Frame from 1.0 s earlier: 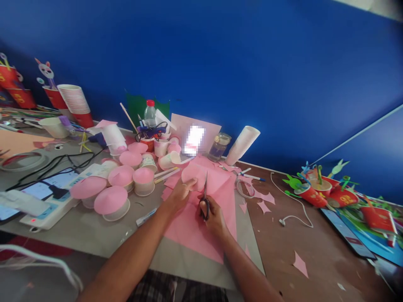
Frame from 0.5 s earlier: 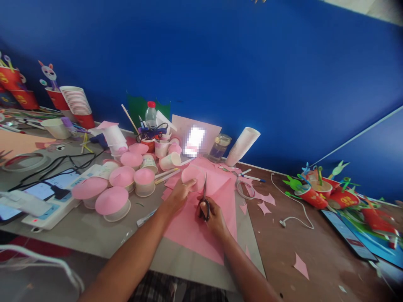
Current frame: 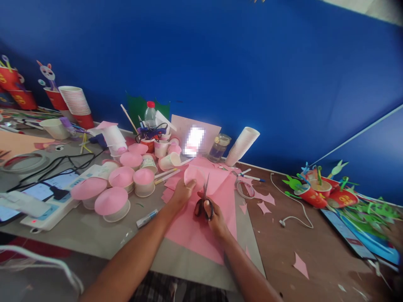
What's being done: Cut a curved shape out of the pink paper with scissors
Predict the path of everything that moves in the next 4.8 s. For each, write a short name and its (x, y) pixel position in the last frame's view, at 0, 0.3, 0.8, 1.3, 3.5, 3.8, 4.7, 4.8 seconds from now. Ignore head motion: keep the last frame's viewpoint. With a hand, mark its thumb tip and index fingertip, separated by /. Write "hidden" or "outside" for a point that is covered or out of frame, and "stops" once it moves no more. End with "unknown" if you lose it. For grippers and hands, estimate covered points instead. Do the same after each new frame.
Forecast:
left hand: (196, 180)/(193, 185) (197, 180)/(194, 186) (199, 183)/(196, 186) (200, 184)/(195, 188) (199, 179)/(200, 179) (205, 186)/(202, 187) (205, 186)/(200, 192) (205, 186)/(200, 193)
right hand: (206, 200)/(196, 194) (208, 199)/(195, 193) (209, 199)/(199, 197) (208, 199)/(198, 200) (205, 198)/(200, 201) (203, 199)/(198, 199) (204, 198)/(200, 202) (204, 198)/(201, 203)

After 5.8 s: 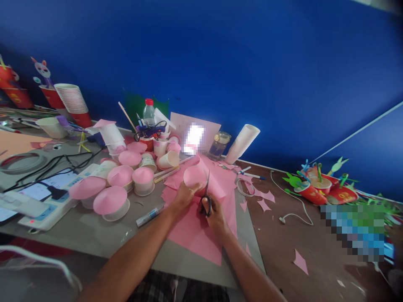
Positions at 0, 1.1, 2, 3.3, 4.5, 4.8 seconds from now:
left hand: (204, 184)/(200, 187) (195, 175)/(194, 177) unknown

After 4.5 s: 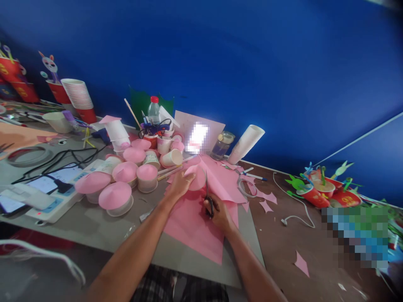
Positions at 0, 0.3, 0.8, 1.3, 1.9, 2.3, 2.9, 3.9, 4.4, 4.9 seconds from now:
right hand: (205, 199)/(202, 201) (205, 199)/(204, 204) (207, 199)/(201, 197) (208, 198)/(201, 202) (210, 199)/(201, 197) (216, 197)/(197, 200) (216, 198)/(200, 197) (211, 193)/(203, 205) (212, 193)/(205, 209) (216, 195)/(209, 210)

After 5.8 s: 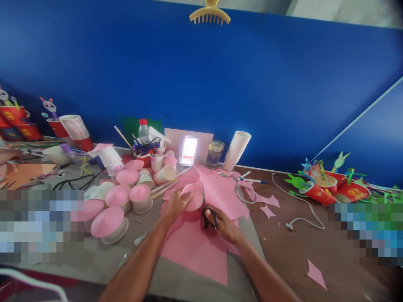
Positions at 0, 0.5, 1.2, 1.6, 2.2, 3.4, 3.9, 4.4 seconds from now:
right hand: (206, 209)/(205, 225) (205, 210)/(205, 222) (205, 210)/(205, 222) (204, 211)/(205, 222) (207, 207)/(205, 219) (201, 207)/(201, 218) stops

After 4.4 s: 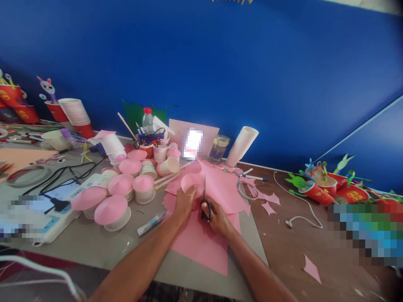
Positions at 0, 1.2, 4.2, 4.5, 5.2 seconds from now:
left hand: (197, 185)/(194, 187) (197, 185)/(195, 189) (196, 181)/(193, 179) (193, 178)/(192, 179) (192, 182)/(192, 182)

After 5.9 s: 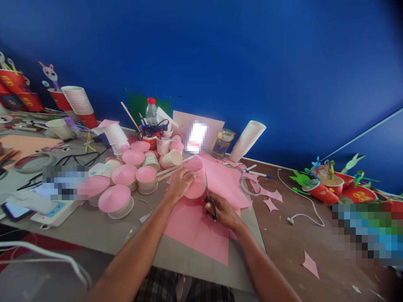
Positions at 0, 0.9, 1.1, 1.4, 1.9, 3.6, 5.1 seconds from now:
black-handled scissors: (208, 198) (208, 198) (209, 198) (208, 198) (208, 198) (212, 191) (211, 190)
left hand: (195, 174)/(195, 175) (194, 175)/(195, 174) (195, 175)/(195, 175) (194, 175)/(194, 176) (194, 176)/(194, 176) (205, 178)/(204, 181) (199, 180)/(192, 182)
right hand: (205, 203)/(207, 207) (205, 202)/(207, 206) (206, 202)/(207, 206) (206, 202)/(207, 207) (205, 203)/(208, 208) (209, 193)/(208, 202) (205, 194)/(207, 195)

